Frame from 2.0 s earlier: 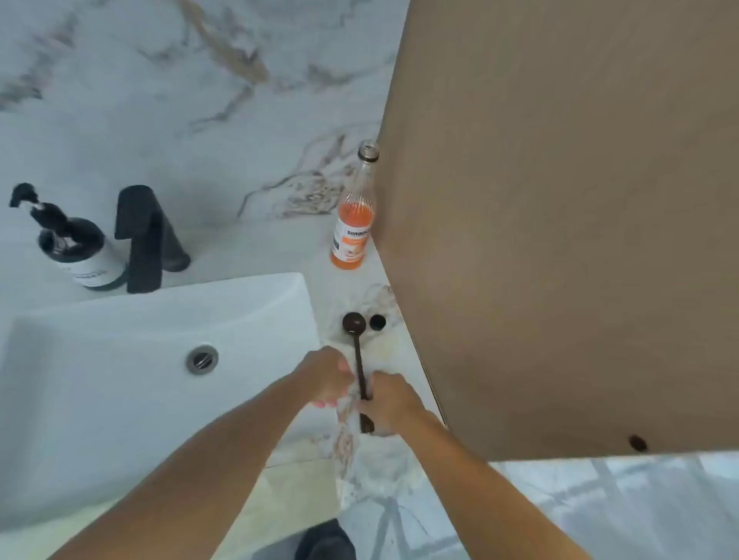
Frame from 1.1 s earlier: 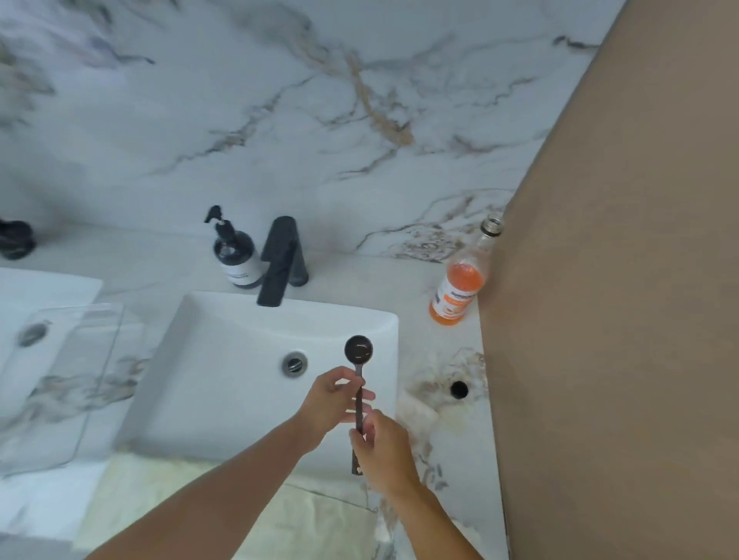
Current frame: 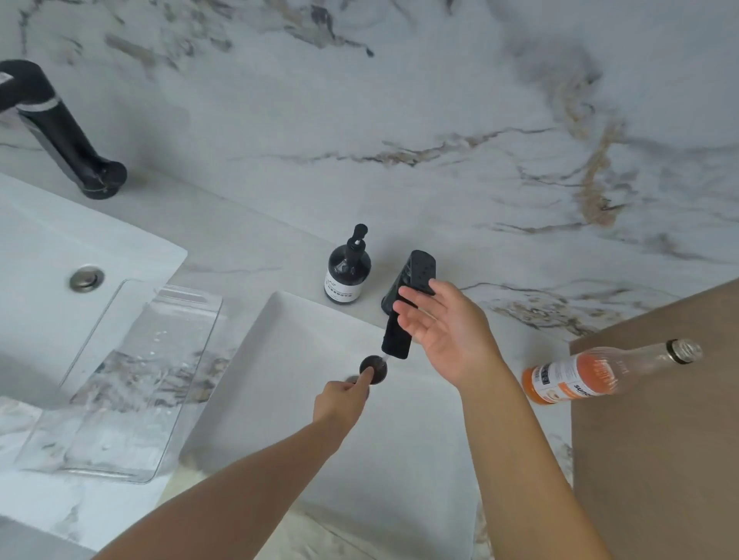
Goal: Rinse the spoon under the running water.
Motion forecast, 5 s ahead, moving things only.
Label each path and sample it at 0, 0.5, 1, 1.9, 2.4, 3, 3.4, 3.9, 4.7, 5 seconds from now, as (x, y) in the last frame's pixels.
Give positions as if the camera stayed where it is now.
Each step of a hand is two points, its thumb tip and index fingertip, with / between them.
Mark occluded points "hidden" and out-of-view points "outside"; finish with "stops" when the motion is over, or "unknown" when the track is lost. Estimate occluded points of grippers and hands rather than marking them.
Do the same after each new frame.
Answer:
dark long-handled spoon: (363, 384) (357, 383) (348, 409) (373, 423) (393, 418) (400, 416) (422, 393) (429, 391) (429, 370) (428, 357)
left hand: (366, 369)/(368, 405) (367, 366)/(371, 395) (375, 360)/(376, 388) (382, 364)/(392, 365) (387, 360)/(396, 357) (376, 364)/(387, 363) (380, 362)/(394, 355) (378, 366)/(392, 373) (379, 362)/(387, 369) (382, 368)/(383, 377)
right hand: (426, 285)/(418, 289) (381, 370)/(374, 371) (380, 363)/(373, 372) (421, 330)/(424, 278) (404, 354)/(384, 363) (392, 385)/(392, 404) (406, 368)/(412, 391) (414, 373)/(429, 394) (417, 387)/(417, 389) (389, 363)/(375, 364)

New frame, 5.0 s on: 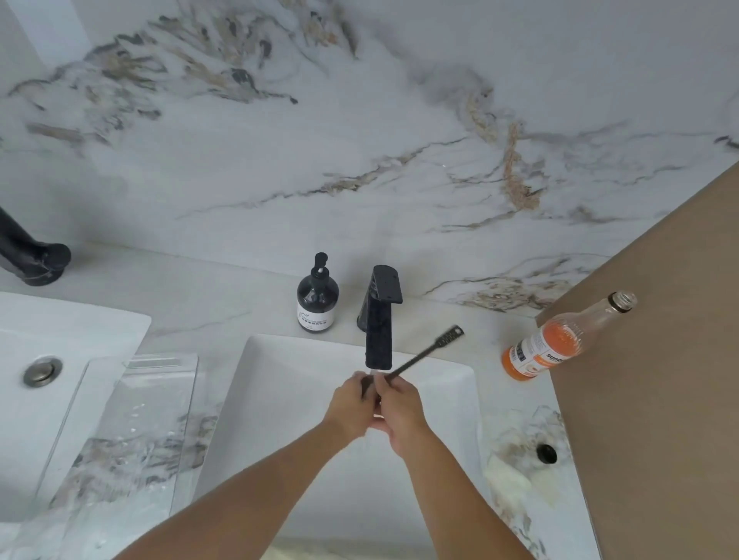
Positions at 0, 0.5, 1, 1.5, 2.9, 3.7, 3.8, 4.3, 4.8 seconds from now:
dark long-handled spoon: (411, 363) (379, 357) (376, 375) (361, 393) (388, 417) (397, 439) (396, 440) (406, 434) (392, 433)
left hand: (371, 384)/(374, 392) (363, 385)/(375, 378) (359, 419)/(389, 405) (336, 404)/(357, 431) (368, 350)/(376, 356) (382, 364)/(380, 370) (381, 363)/(375, 374) (385, 359)/(392, 361) (376, 370)/(382, 374)
right hand: (376, 377)/(364, 381) (366, 376)/(360, 364) (363, 406)/(356, 395) (373, 349)/(367, 345) (407, 447)/(395, 439) (391, 414)/(395, 451) (390, 416)/(394, 456) (395, 410)/(407, 448) (391, 401)/(394, 449)

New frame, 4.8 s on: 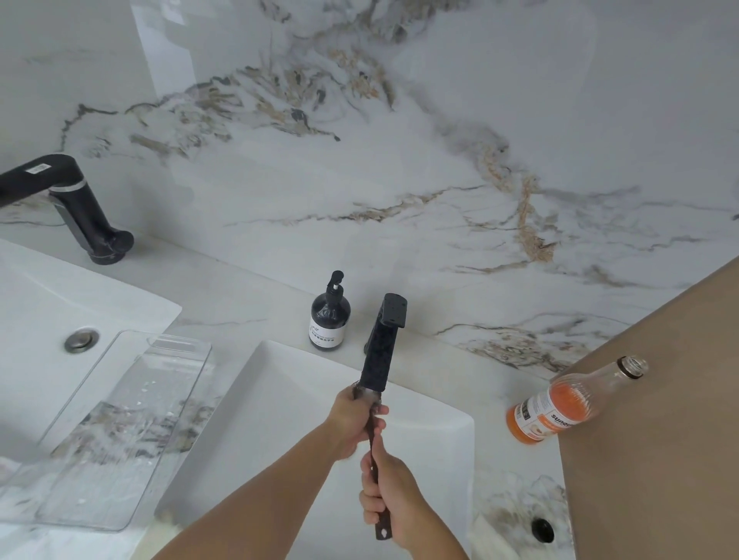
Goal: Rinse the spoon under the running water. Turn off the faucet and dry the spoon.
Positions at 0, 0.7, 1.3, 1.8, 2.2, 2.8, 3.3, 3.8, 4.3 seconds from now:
dark long-handled spoon: (374, 460) (380, 451) (370, 446) (367, 455) (363, 459) (340, 508) (325, 504) (351, 494) (324, 436)
left hand: (371, 394)/(376, 399) (377, 400)/(378, 398) (364, 407)/(367, 403) (368, 390)/(372, 400) (365, 414)/(376, 405) (363, 459)/(379, 459) (354, 448)/(363, 480) (384, 439)/(373, 490) (376, 432)/(351, 434)
right hand: (378, 425)/(372, 474) (379, 419)/(384, 458) (368, 419)/(378, 458) (367, 438)/(357, 475) (395, 364)/(390, 315) (375, 424)/(373, 419) (368, 435)/(365, 433) (405, 390)/(399, 408) (395, 378)/(391, 387)

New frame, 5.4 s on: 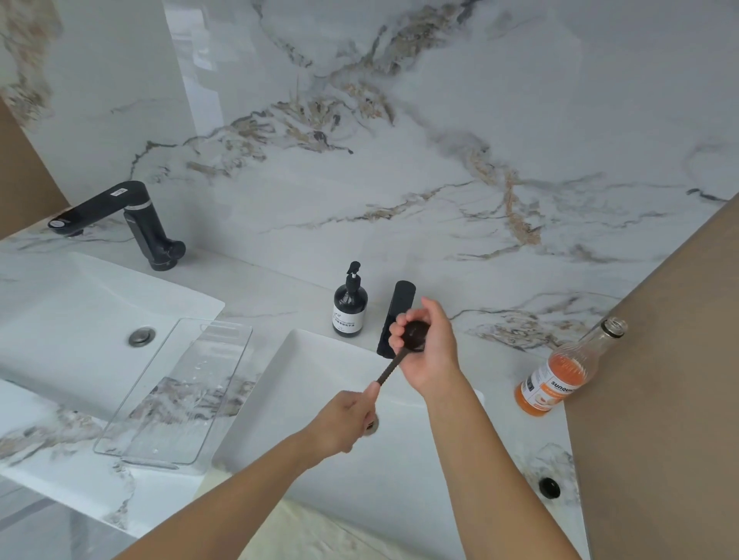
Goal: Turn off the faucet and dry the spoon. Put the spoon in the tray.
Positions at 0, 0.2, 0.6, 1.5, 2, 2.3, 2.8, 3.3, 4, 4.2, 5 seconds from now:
dark long-handled spoon: (386, 373) (385, 365) (396, 318) (386, 309) (345, 328) (301, 319) (196, 313) (174, 395) (191, 402) (190, 402) (177, 394)
left hand: (379, 381)/(359, 421) (383, 369)/(364, 405) (390, 300)/(394, 353) (382, 331)/(381, 366) (342, 359)/(357, 362) (296, 357)/(292, 358) (183, 345)/(177, 354) (152, 417)/(149, 427) (174, 411)/(172, 425) (177, 414)/(167, 423) (160, 404)/(174, 410)
right hand: (415, 298)/(410, 321) (409, 277)/(400, 310) (398, 225)/(394, 277) (370, 285)/(372, 294) (344, 304)/(340, 308) (305, 300)/(304, 295) (205, 293)/(208, 291) (178, 384)/(188, 381) (202, 391)/(201, 388) (204, 390)/(204, 388) (182, 404)/(173, 410)

